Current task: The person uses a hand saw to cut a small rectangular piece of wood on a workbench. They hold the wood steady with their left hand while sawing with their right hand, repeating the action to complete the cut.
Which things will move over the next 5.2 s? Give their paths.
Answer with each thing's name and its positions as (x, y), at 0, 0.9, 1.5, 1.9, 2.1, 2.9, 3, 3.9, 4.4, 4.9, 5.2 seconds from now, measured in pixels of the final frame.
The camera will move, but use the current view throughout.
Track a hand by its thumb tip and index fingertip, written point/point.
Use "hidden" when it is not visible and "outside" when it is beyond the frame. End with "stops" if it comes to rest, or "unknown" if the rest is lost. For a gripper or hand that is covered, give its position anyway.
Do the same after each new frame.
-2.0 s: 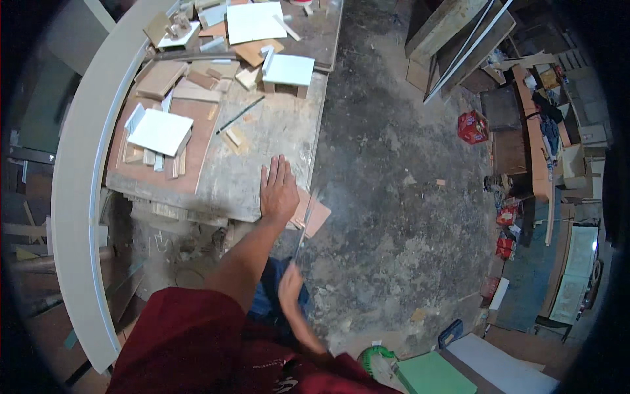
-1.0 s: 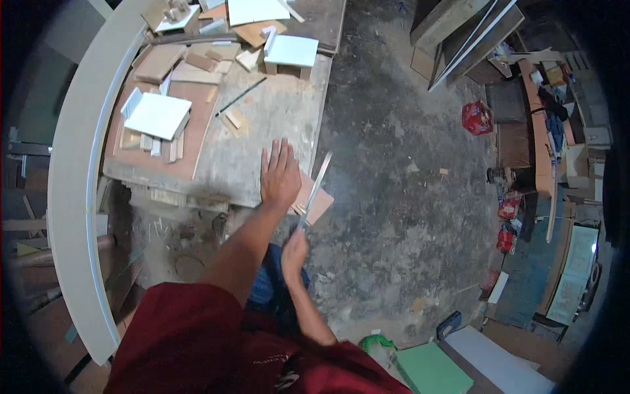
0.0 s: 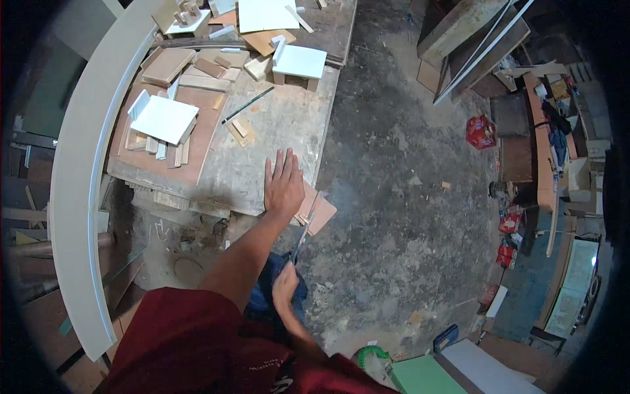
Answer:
small hand saw with black handle: (301, 240) (298, 250) (314, 301) (337, 211) (343, 203) (344, 129) (344, 116) (381, 98) (385, 107) (397, 129) (355, 178)
small rectangular plywood piece: (312, 206) (310, 210) (309, 200) (311, 198) (311, 196) (310, 156) (306, 146) (329, 108) (327, 116) (339, 127) (307, 180)
left hand: (301, 172)/(294, 154) (299, 175)/(292, 158) (298, 170)/(294, 154) (302, 171)/(306, 155) (301, 185)/(305, 169) (310, 183)/(306, 171) (305, 174)/(302, 162) (310, 146)/(316, 135) (313, 146)/(312, 139) (273, 161)/(272, 158) (271, 157)/(267, 157)
right hand: (292, 252)/(285, 261) (285, 265)/(277, 272) (311, 318)/(312, 322) (324, 219)/(322, 223) (325, 211)/(326, 214) (319, 151)/(325, 152) (318, 140)/(323, 142) (353, 109)/(355, 114) (354, 115)/(356, 118) (385, 143)/(379, 142) (341, 198)/(339, 192)

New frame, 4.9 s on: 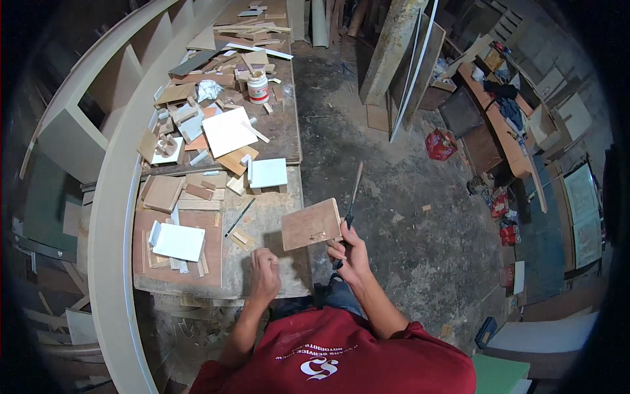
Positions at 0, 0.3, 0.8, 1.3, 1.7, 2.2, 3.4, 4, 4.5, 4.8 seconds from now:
small hand saw with black handle: (350, 211) (338, 248) (337, 277) (327, 289) (318, 293) (318, 292) (314, 291) (314, 311) (312, 293) (311, 299)
small rectangular plywood piece: (311, 225) (303, 262) (309, 284) (308, 282) (310, 283) (312, 283) (310, 283) (311, 284) (310, 289) (311, 289)
left hand: (275, 259)/(273, 257) (271, 254)/(269, 254) (299, 264)/(292, 256) (295, 260)/(285, 244) (298, 262)/(288, 248) (299, 262)/(291, 254) (298, 258)/(292, 245) (300, 263)/(296, 244) (294, 262)/(282, 248) (295, 261)/(284, 247)
right hand: (345, 224)/(341, 224) (332, 266)/(329, 262) (329, 290)/(328, 292) (331, 305)/(330, 311) (325, 309)/(325, 317) (320, 310)/(318, 319) (312, 312)/(308, 320) (314, 329)/(311, 337) (311, 312)/(308, 320) (312, 315)/(308, 322)

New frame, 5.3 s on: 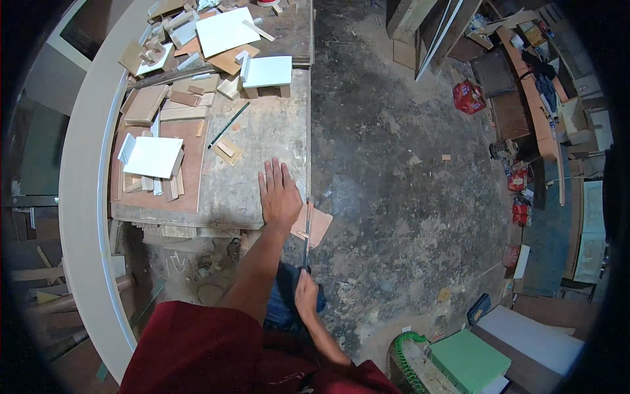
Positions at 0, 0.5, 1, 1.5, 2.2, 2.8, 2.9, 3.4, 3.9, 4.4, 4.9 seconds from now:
small hand saw with black handle: (306, 248) (308, 224) (308, 231) (306, 251) (310, 221) (309, 225) (309, 250) (308, 227) (310, 235) (309, 245) (310, 223)

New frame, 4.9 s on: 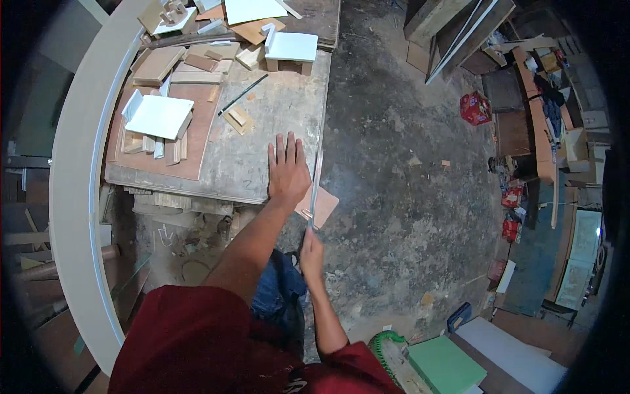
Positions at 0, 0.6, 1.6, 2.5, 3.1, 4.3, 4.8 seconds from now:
small hand saw with black handle: (313, 206) (313, 207) (310, 238) (311, 229) (319, 202) (311, 209) (309, 212)
right hand: (308, 242)/(301, 251) (306, 241)/(301, 249) (305, 247)/(299, 260) (302, 243)/(298, 257) (306, 228)/(294, 240) (293, 226)/(278, 234) (278, 229)/(266, 233)

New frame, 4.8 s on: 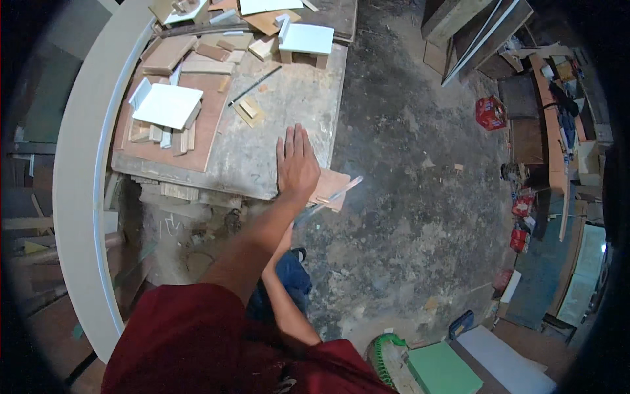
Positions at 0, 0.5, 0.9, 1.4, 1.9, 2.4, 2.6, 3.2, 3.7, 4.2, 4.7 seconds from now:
small hand saw with black handle: (317, 209) (317, 206) (305, 214) (324, 225) (317, 237) (313, 223) (312, 230) (316, 217) (319, 219) (318, 206) (319, 218)
small rectangular plywood piece: (325, 187) (325, 185) (322, 184) (323, 188) (320, 202) (318, 210) (317, 209) (323, 200) stops
left hand: (309, 151)/(303, 129) (310, 152)/(302, 130) (308, 152)/(302, 129) (310, 150)/(304, 127) (317, 162)/(310, 136) (307, 166)/(294, 142) (305, 165)/(292, 141) (312, 153)/(302, 127) (309, 155)/(302, 126) (307, 157)/(305, 126) unknown
right hand: (284, 225)/(272, 228) (278, 227)/(267, 225) (283, 233)/(270, 234) (326, 249)/(317, 267) (317, 258)/(311, 272) (313, 251)/(308, 261) (309, 255)/(304, 271) (309, 239)/(301, 254) (319, 243)/(314, 255) (319, 234)/(315, 247) (316, 239)/(312, 251)

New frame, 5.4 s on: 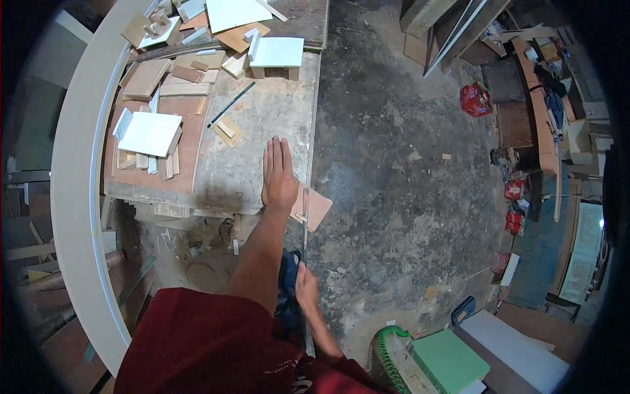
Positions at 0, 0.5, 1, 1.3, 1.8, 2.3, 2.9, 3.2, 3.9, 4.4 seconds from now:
small hand saw with black handle: (305, 240) (308, 210) (307, 246) (304, 244) (304, 223) (306, 212) (310, 210) (309, 212) (308, 211) (332, 177)
right hand: (303, 255)/(299, 263) (303, 240)/(300, 248) (305, 257)/(303, 267) (300, 255)/(295, 262) (299, 247)/(288, 261) (305, 229)/(294, 232) (309, 225)/(300, 230) (309, 225)/(302, 229) (308, 224)/(303, 228) (317, 203)/(310, 209)

